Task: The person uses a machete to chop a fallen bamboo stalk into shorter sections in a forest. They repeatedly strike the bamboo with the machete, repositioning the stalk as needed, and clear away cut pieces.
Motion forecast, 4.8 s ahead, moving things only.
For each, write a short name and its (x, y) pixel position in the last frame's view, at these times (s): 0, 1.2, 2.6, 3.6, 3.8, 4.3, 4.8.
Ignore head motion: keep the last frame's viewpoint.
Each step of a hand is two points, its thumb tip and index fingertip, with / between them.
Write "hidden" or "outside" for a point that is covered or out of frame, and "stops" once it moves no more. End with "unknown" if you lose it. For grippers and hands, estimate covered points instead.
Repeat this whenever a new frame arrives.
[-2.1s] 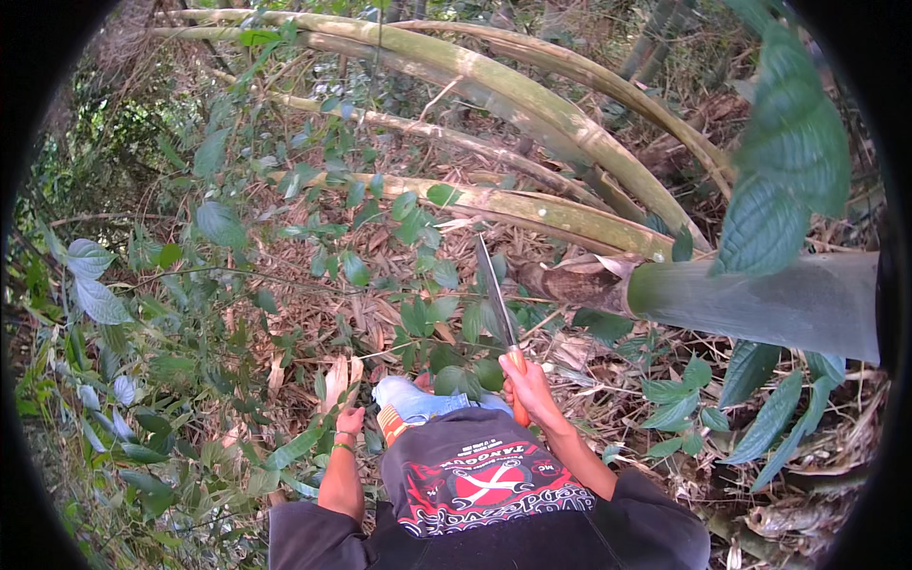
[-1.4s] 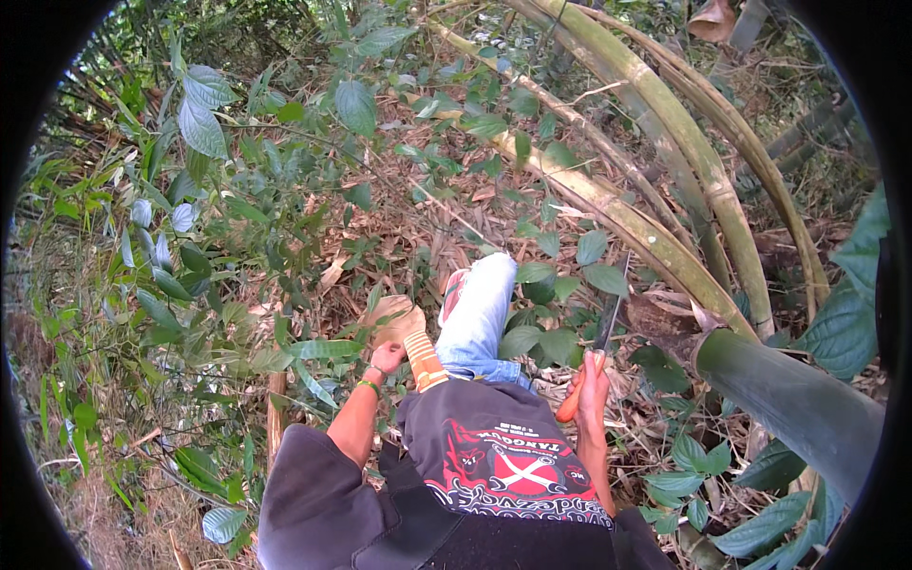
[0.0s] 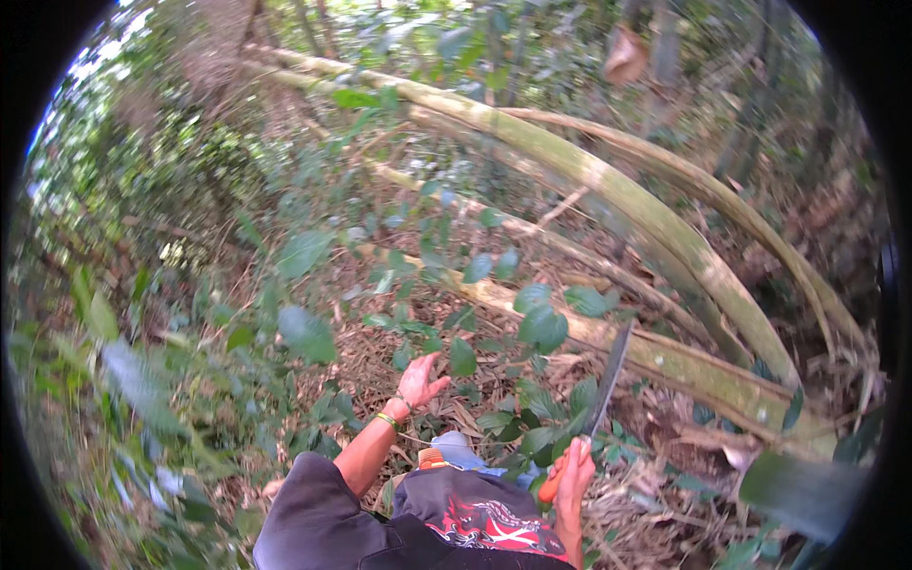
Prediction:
machete with orange handle: (596, 410) (613, 411) (664, 377) (637, 407) (647, 409) (644, 414) (664, 445)
left hand: (449, 381)/(439, 353) (584, 275)/(581, 231) (595, 302)/(602, 254) (466, 420)/(465, 396) (463, 423)/(462, 401) (429, 435)/(424, 418) (449, 426)/(445, 411)
right hand: (579, 441)/(569, 453) (582, 441)/(569, 451) (631, 395)/(617, 401) (606, 420)/(597, 428) (613, 422)/(604, 427) (611, 427)/(603, 434) (664, 448)/(653, 437)

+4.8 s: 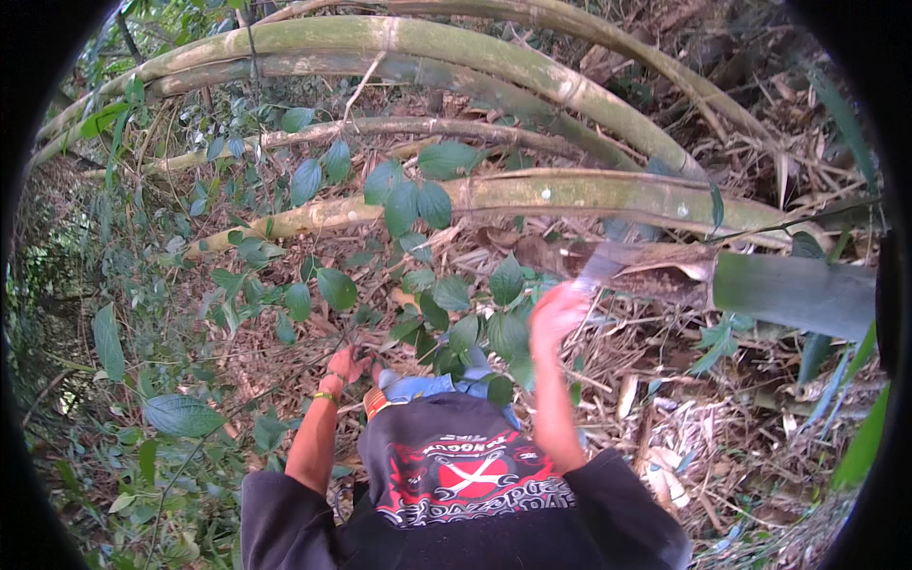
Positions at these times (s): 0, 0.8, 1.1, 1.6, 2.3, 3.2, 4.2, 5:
machete with orange handle: (596, 271) (561, 227) (552, 231) (692, 145) (736, 161) (544, 254) (780, 193) (826, 245)
left hand: (369, 364)/(355, 352) (371, 350)/(359, 340) (368, 356)/(355, 348) (378, 332)/(367, 322) (370, 333)/(359, 323) (369, 341)/(358, 333) (355, 360)/(341, 354) (352, 363)/(339, 362)
right hand: (599, 275)/(578, 268) (563, 261)/(542, 273) (550, 263)/(525, 275) (675, 213)/(627, 210) (714, 238)/(640, 225) (567, 264)/(542, 277) (765, 250)/(698, 229) (821, 283)/(747, 227)

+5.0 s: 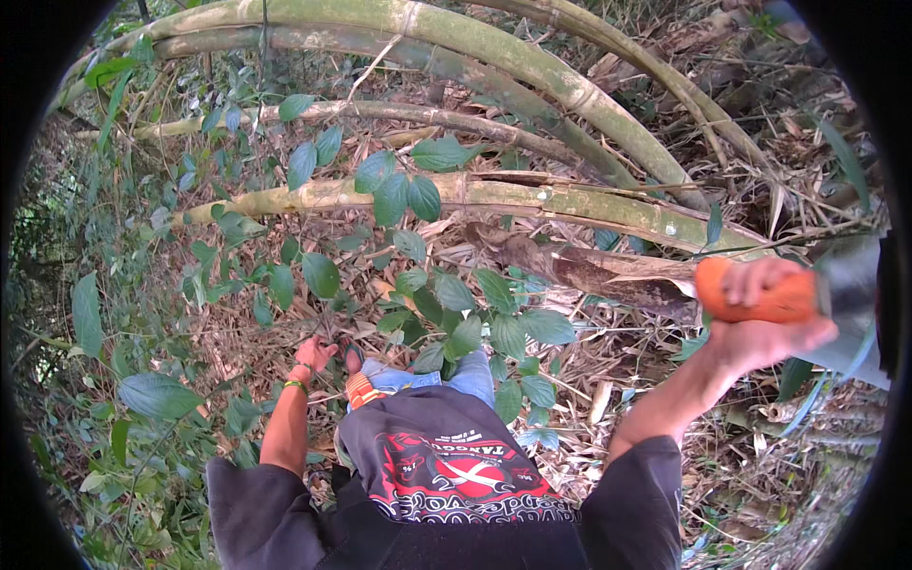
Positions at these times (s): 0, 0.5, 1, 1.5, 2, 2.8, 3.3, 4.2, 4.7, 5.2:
machete with orange handle: (819, 292) (578, 239) (532, 251) (814, 211) (560, 211) (455, 211) (451, 253) (515, 282) (555, 255) (790, 264)
split green bamboo strip: (648, 221) (648, 221) (648, 221) (648, 221) (648, 221) (648, 221) (582, 131) hidden hidden hidden
left hand: (334, 347)/(320, 344) (346, 352)/(333, 345) (345, 347)/(332, 341) (338, 340)/(322, 335) (339, 361)/(327, 359) (570, 291)/(571, 232) (423, 125)/(441, 83) (299, 326)/(268, 302) (384, 374)/(356, 353) (406, 398)/(394, 375)
right hand: (811, 325)/(750, 265) (580, 265)/(565, 288) (560, 266)/(534, 278) (818, 236)/(733, 207) (564, 244)/(548, 271) (458, 249)/(451, 276) (455, 294)/(456, 323) (525, 330)/(524, 350) (550, 325)/(539, 340) (782, 306)/(727, 256)

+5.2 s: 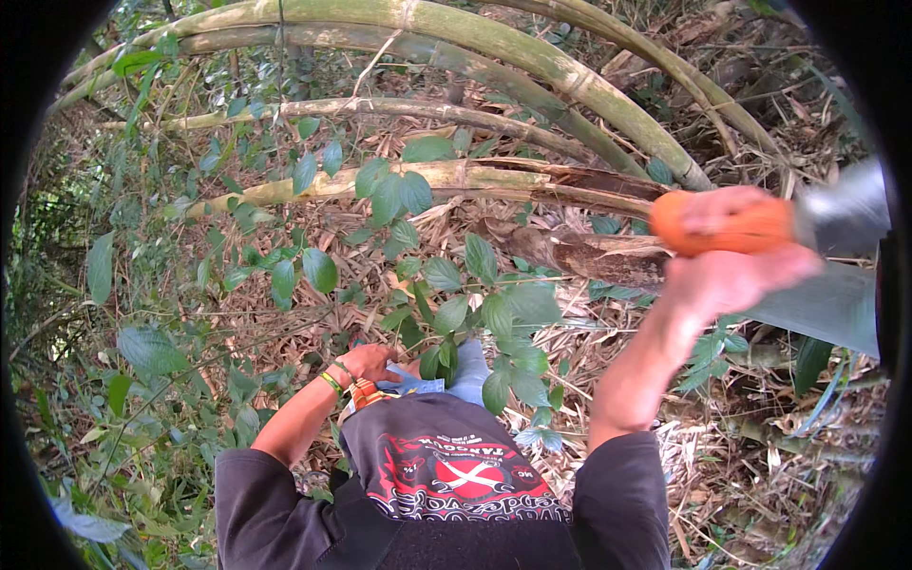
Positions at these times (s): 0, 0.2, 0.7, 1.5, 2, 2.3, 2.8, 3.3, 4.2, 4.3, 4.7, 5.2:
machete with orange handle: (798, 225) (681, 246) (790, 190) (541, 242) (546, 233) (588, 234) (540, 244) (827, 255) (637, 211) (545, 237) (640, 195) (546, 242)
left hand: (402, 382)/(394, 360) (396, 381)/(388, 359) (378, 346)/(367, 329) (369, 323)/(358, 306) (433, 334)/(421, 311) (387, 337)/(376, 322) (374, 347)/(365, 336) (363, 321)/(353, 312) (357, 333)/(348, 324) (363, 343)/(356, 335) (357, 318)/(349, 310) (357, 348)/(350, 339)
right hand: (791, 273)/(726, 222) (632, 273)/(601, 265) (780, 231)/(714, 202) (527, 257)/(511, 284) (536, 252)/(521, 284) (567, 280)/(547, 300) (526, 279)/(512, 298) (778, 270)/(721, 203) (633, 252)/(613, 230) (538, 259)/(530, 263) (623, 229)/(599, 254) (544, 259)/(525, 271)

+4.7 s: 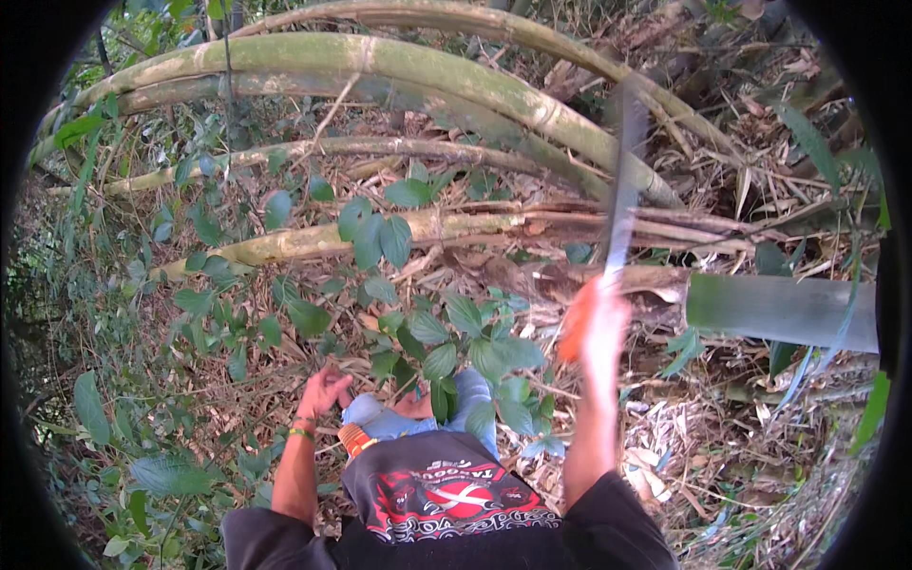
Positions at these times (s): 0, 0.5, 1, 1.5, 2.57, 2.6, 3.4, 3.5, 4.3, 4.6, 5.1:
machete with orange handle: (618, 235) (517, 273) (505, 263) (618, 245) (514, 274) (515, 274) (520, 302) (556, 269) (516, 281) (513, 284) (527, 289)
left hand: (347, 383)/(335, 374) (353, 410)/(342, 401) (343, 359)/(330, 349) (378, 347)/(366, 338) (360, 324)/(351, 313) (363, 322)/(354, 311) (353, 400)/(346, 398) (352, 391)/(344, 388) (347, 384)/(337, 382) (370, 325)/(361, 317) (383, 331)/(375, 324)
right hand: (607, 272)/(586, 295) (518, 290)/(501, 304) (478, 278)/(466, 300) (600, 295)/(576, 311) (507, 301)/(503, 328) (510, 304)/(507, 331) (523, 332)/(499, 356) (565, 309)/(537, 332) (512, 297)/(504, 326) (511, 303)/(505, 336) (518, 314)/(502, 337)

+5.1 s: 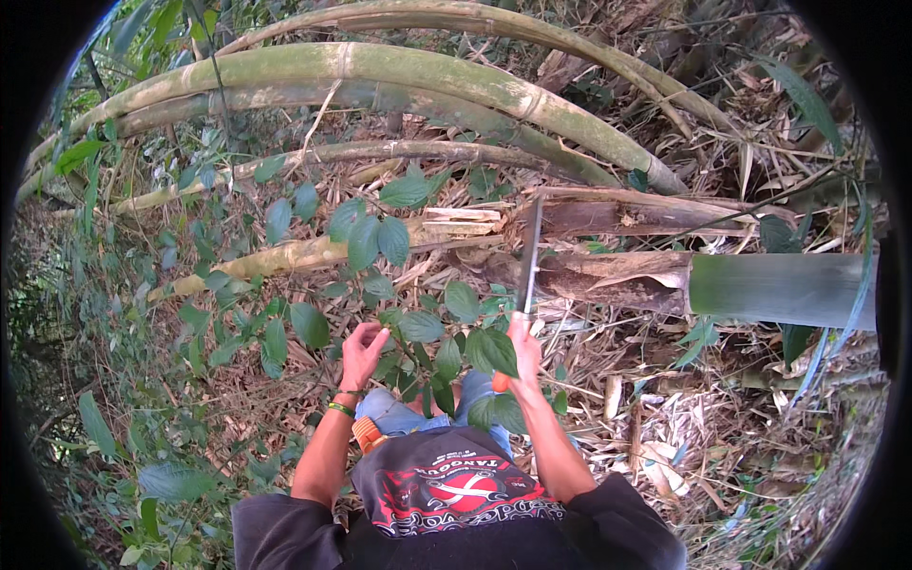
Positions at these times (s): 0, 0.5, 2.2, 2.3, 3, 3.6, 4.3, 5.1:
machete with orange handle: (527, 285) (525, 284) (489, 294) (490, 293) (508, 297) (506, 290) (540, 274) (520, 248)
yellowish dry bamboo stalk: (311, 254) (311, 254) (311, 254) (311, 254) (311, 254) (311, 254) (347, 256) (252, 205)
left hand: (386, 332)/(379, 326) (359, 357)/(354, 355) (393, 313)/(380, 294) (399, 300)/(388, 279) (351, 360)/(338, 348) (354, 322)/(339, 305) (444, 289)/(442, 244) (306, 209)/(310, 140)
right hand: (519, 311)/(505, 335) (546, 298)/(531, 303) (483, 323)/(481, 338) (482, 319)/(479, 336) (509, 316)/(494, 335) (502, 300)/(495, 328) (534, 323)/(523, 346) (511, 312)/(490, 331)

